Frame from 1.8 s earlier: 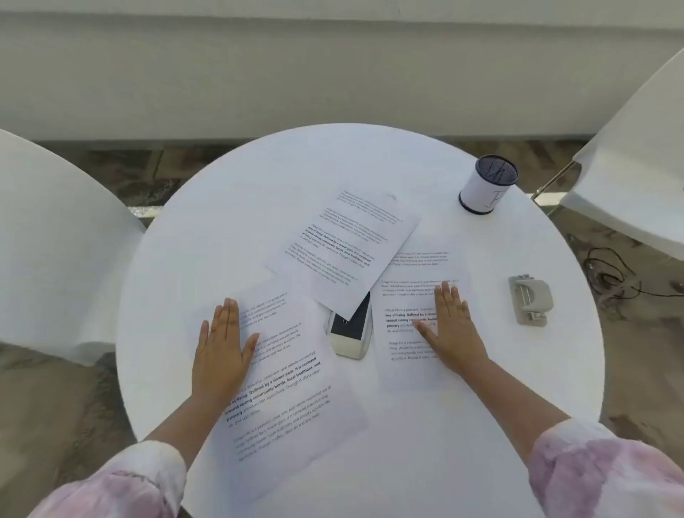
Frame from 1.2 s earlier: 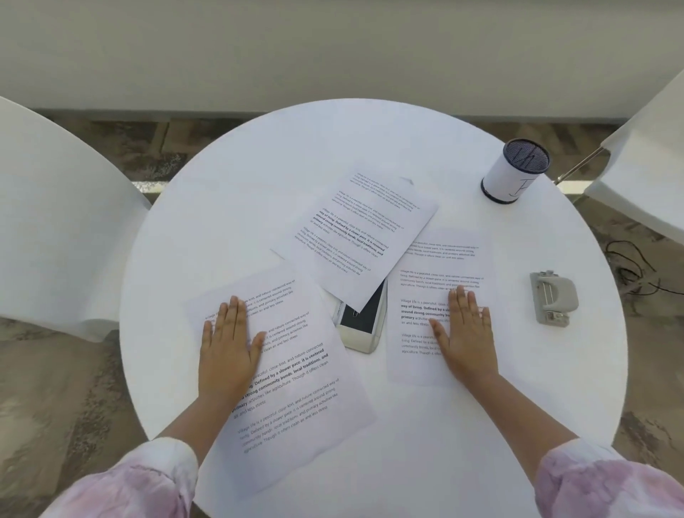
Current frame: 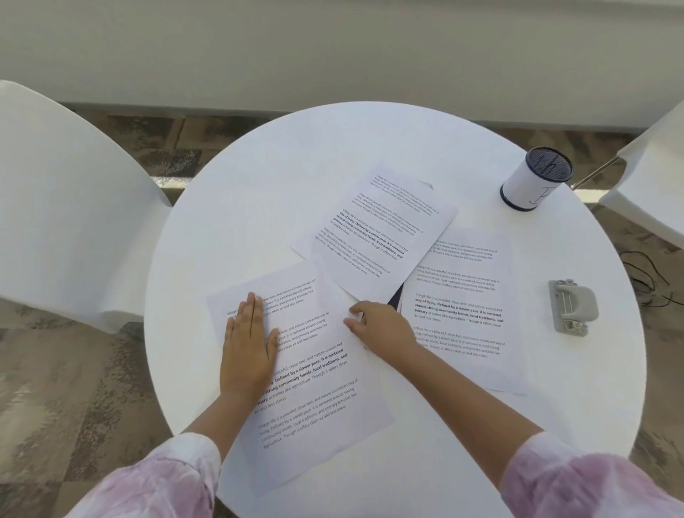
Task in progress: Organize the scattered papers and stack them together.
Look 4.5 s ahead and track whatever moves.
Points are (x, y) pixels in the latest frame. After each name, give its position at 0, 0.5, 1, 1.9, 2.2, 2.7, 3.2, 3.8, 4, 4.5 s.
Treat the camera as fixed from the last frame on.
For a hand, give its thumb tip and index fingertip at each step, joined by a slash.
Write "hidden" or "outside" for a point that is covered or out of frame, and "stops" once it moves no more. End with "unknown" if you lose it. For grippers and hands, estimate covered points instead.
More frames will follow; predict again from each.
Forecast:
printed paper sheet: (299, 371) (303, 359) (340, 289) (311, 304) (313, 295) (323, 307) (324, 293) hidden hidden hidden
printed paper sheet: (377, 234) (377, 234) (377, 234) (394, 223) (396, 219) (388, 221) (399, 241) (367, 295) (371, 286) (393, 206)
left hand: (274, 329)/(256, 299) (279, 321)/(250, 292) (279, 285)/(274, 276) (257, 283)/(261, 275) (259, 272)/(264, 265) (271, 280)/(279, 275) (275, 268)/(281, 263) (322, 285)/(326, 284) (318, 279)/(306, 275) (357, 229)/(353, 218)
right hand: (348, 317)/(352, 308) (340, 307)/(344, 309) (393, 254)/(395, 255) (393, 279)/(397, 294) (397, 286)/(400, 291) (397, 270)/(400, 283) (426, 287)/(426, 280) (422, 309)/(422, 308) (430, 311)/(425, 305) (454, 281)/(449, 253)

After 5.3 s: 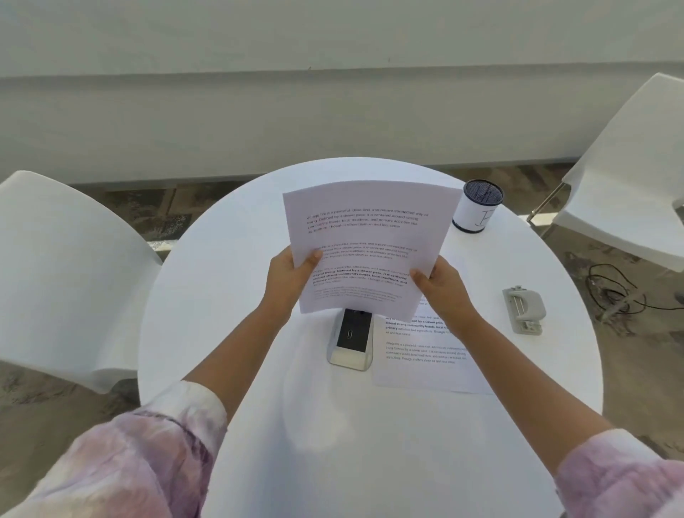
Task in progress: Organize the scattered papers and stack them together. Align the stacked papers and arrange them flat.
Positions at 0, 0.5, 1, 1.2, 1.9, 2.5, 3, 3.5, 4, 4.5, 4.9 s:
printed paper sheet: (366, 249) (332, 270) (329, 315) (329, 319) (338, 323) (325, 340) hidden hidden hidden hidden hidden
printed paper sheet: (430, 331) (430, 331) (427, 318) (425, 318) (409, 274) (364, 257) (342, 322) (356, 290) (364, 251) stops
left hand: (319, 246)/(321, 240) (292, 279)/(297, 274) (289, 319)/(294, 318) (288, 323)/(292, 323) (296, 323)/(299, 319) (281, 324)/(288, 324) (293, 318)/(298, 320) (310, 294)/(312, 288) (324, 254)/(321, 240) (326, 250)/(321, 239) (329, 242)/(325, 230)
right hand: (411, 267)/(405, 254) (459, 332)/(496, 330) (453, 338)/(494, 339) (452, 338)/(491, 338) (453, 284)/(457, 271) (399, 267)/(413, 250) (377, 321)/(394, 307) (392, 291)/(402, 284) (406, 258)/(411, 240) (406, 258)/(404, 243) (403, 252)/(406, 233)

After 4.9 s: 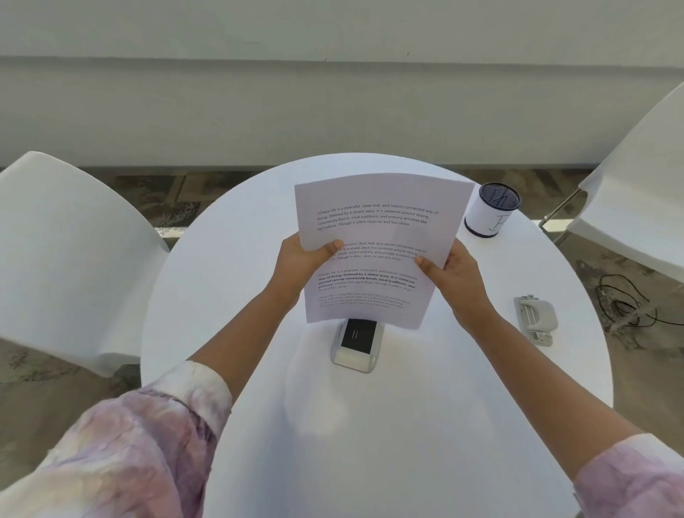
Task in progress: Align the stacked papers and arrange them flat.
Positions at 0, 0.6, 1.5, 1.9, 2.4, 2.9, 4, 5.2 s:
printed paper sheet: (374, 251) (359, 256) (387, 247) (378, 269) (377, 270) (378, 251) (386, 235) (385, 251)
left hand: (341, 241)/(336, 228) (325, 240)/(328, 232) (313, 255)/(312, 247) (321, 269)/(316, 259) (310, 260)/(318, 260) (324, 272)/(325, 264) (327, 231)/(333, 233) (294, 257)/(300, 251)
right hand: (416, 255)/(419, 236) (420, 294)/(461, 281) (464, 279)/(461, 265) (455, 285)/(450, 272) (455, 282)/(462, 265) (419, 291)/(415, 283) (446, 251)/(440, 238) (455, 282)/(449, 273)

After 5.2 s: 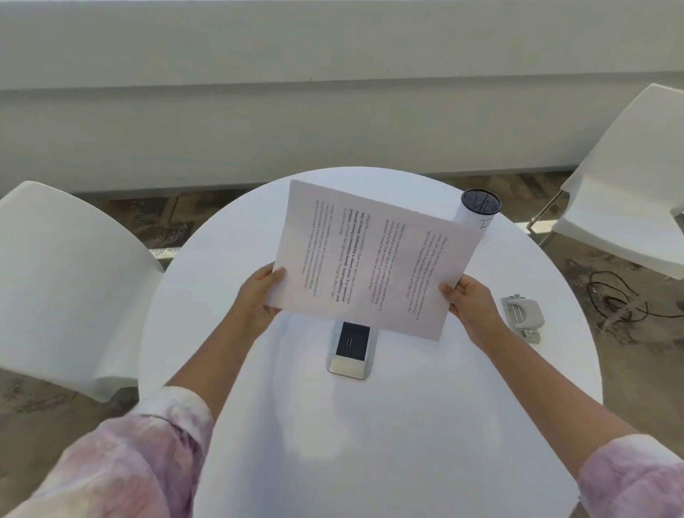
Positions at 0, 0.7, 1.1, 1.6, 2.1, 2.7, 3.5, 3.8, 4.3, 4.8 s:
printed paper sheet: (372, 260) (361, 273) (356, 277) (353, 270) (372, 268) (373, 244) (378, 250) (379, 259) (391, 294) (398, 321)
left hand: (285, 270)/(291, 264) (303, 271)/(304, 261) (297, 270)/(300, 263) (302, 288)/(299, 276) (312, 303)/(309, 289) (304, 267)/(313, 264) (310, 271)/(319, 265) (314, 276)/(325, 273) (334, 300)/(340, 299) (346, 324)/(349, 322)
right hand: (441, 285)/(435, 277) (434, 282)/(428, 272) (433, 288)/(447, 264) (399, 300)/(428, 292) (415, 291)/(413, 274) (418, 269)/(413, 251) (427, 276)/(416, 258) (423, 284)/(416, 267) (441, 303)/(442, 285) (463, 322)/(462, 310)

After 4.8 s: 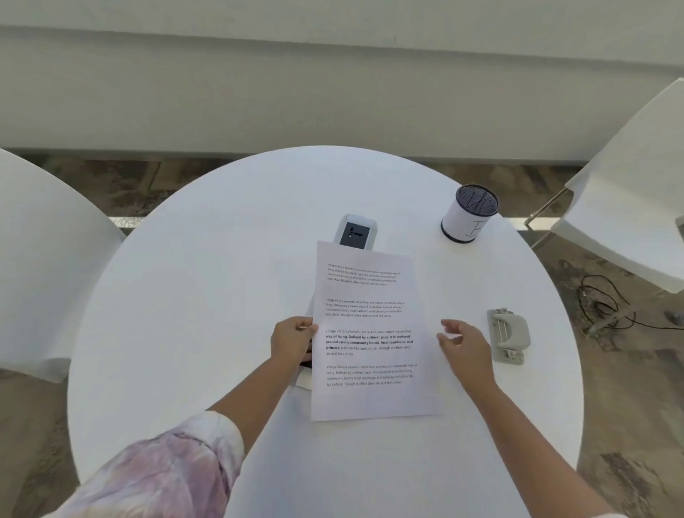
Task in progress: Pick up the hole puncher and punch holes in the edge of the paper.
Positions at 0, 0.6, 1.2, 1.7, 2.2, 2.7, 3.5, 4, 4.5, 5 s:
printed paper sheet: (371, 329) (369, 329) (367, 332) (367, 336) (375, 334) (380, 343) stops
grey hole puncher: (509, 335) (499, 333) (444, 336) (446, 339) (448, 338) (441, 338) stops
right hand: (441, 336)/(442, 323) (498, 324)/(515, 330) (444, 324)/(458, 331) (445, 328)/(459, 334) (444, 329)/(458, 336) (435, 328)/(450, 336) (429, 291)/(440, 288) (430, 295)/(443, 291) (430, 296)/(445, 286) (432, 296)/(447, 283)

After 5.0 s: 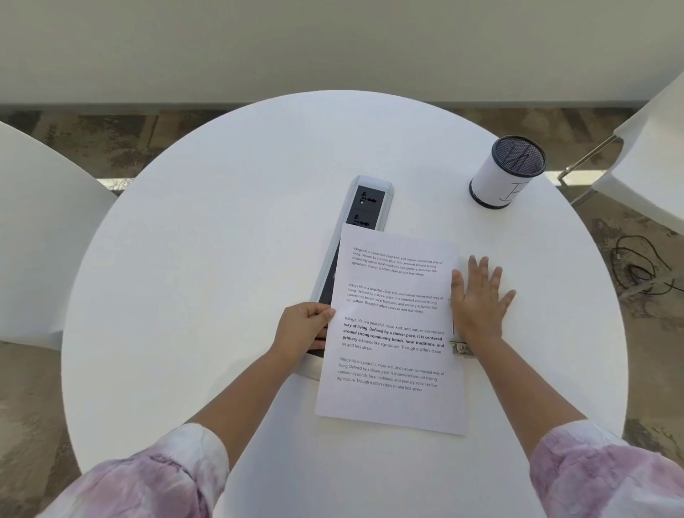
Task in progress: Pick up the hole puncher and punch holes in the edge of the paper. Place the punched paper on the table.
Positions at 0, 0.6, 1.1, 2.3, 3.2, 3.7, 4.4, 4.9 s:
printed paper sheet: (393, 325) (393, 326) (396, 328) (387, 322) (363, 327) (357, 318) (333, 233) (338, 235)
grey hole puncher: (467, 327) (466, 328) (469, 327) (502, 326) (545, 345) (548, 354) stops
left hand: (332, 311)/(337, 313) (332, 312)/(336, 314) (333, 313)/(337, 315) (321, 312)/(325, 312) (299, 318)/(302, 315) (288, 312)/(292, 312) (242, 269)/(249, 259) (242, 279)/(255, 274)
right hand: (456, 274)/(474, 257) (454, 275)/(475, 260) (457, 279)/(472, 259) (504, 306)/(511, 307) (553, 323)/(556, 324) (439, 322)/(446, 303) (412, 290)/(399, 276) (409, 297)/(398, 293)

